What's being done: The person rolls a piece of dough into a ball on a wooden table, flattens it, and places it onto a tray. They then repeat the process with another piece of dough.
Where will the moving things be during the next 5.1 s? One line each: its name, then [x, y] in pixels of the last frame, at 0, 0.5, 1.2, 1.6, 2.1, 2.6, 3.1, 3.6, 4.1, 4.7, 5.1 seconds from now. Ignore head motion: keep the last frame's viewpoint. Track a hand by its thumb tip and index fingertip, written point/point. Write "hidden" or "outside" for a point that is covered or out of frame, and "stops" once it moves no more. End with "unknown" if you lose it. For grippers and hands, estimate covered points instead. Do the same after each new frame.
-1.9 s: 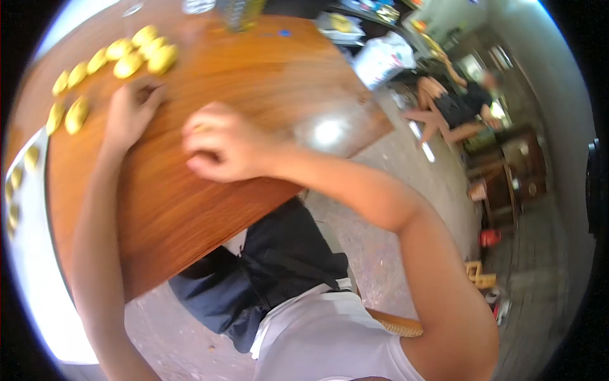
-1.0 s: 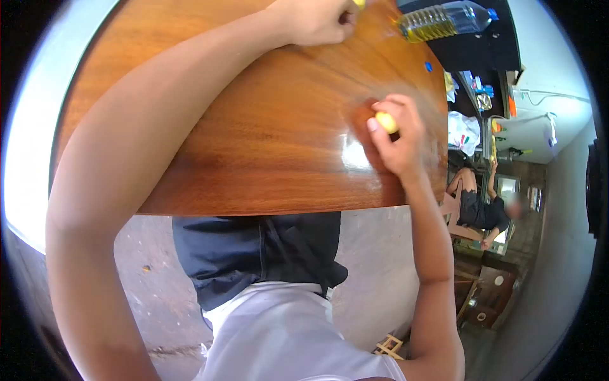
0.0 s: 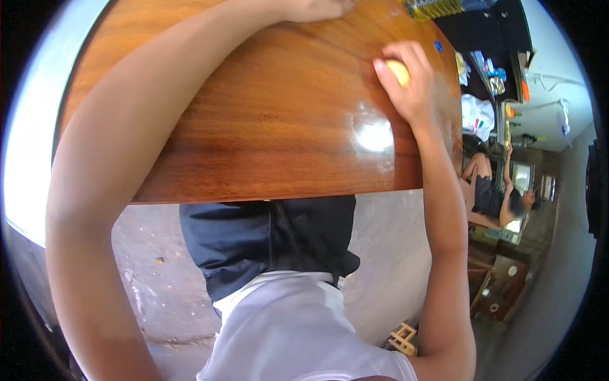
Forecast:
yellow dough ball: [397, 72] [376, 73] [376, 73] [376, 73] [385, 78] [381, 78] [378, 79] [378, 80] [385, 80] [375, 77] [365, 71]
left hand: [345, 4]/[341, 2] [351, 7]/[344, 4] [355, 75]/[386, 75] [405, 48]/[417, 26] [401, 76]/[410, 46] [395, 91]/[405, 73] [380, 40]/[383, 9] [373, 94]/[388, 61] [371, 80]/[388, 73] [366, 95]/[371, 74] [358, 91]/[356, 73]
right hand: [371, 66]/[382, 55] [412, 39]/[405, 34] [396, 11]/[390, 18] [396, 11]/[391, 20] [391, 14]/[386, 18] [387, 10]/[386, 20] [395, 12]/[389, 20] [396, 13]/[388, 21] [394, 14]/[388, 20] [394, 13]/[388, 18] [397, 16]/[392, 22]

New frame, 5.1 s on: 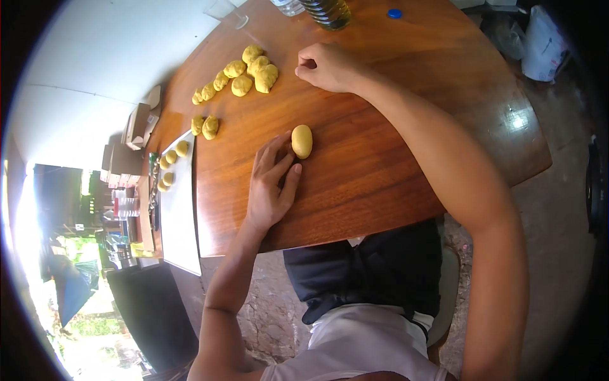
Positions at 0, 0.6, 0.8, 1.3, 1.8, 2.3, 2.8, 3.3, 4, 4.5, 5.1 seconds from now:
yellow dough ball: [302, 141] [303, 141] [302, 142] [302, 147] [302, 149] [300, 152] [299, 152] [295, 154] [292, 154] [306, 132] [305, 149]
left hand: [293, 165]/[291, 151] [307, 168]/[292, 142] [305, 151]/[289, 120] [304, 133]/[294, 98] [303, 159]/[307, 129] [302, 164]/[312, 142] [299, 167]/[309, 144] [302, 168]/[311, 148] [293, 169]/[308, 145] [320, 128]/[326, 115] [325, 138]/[320, 125]
right hand: [298, 69]/[308, 71] [299, 74]/[306, 73] [297, 73]/[305, 73] [296, 76]/[305, 76] [297, 76]/[307, 76] [297, 75]/[307, 74] [297, 75]/[306, 74] [297, 76]/[308, 75] [297, 75]/[307, 76] [294, 77]/[308, 78] [306, 71]/[322, 69]

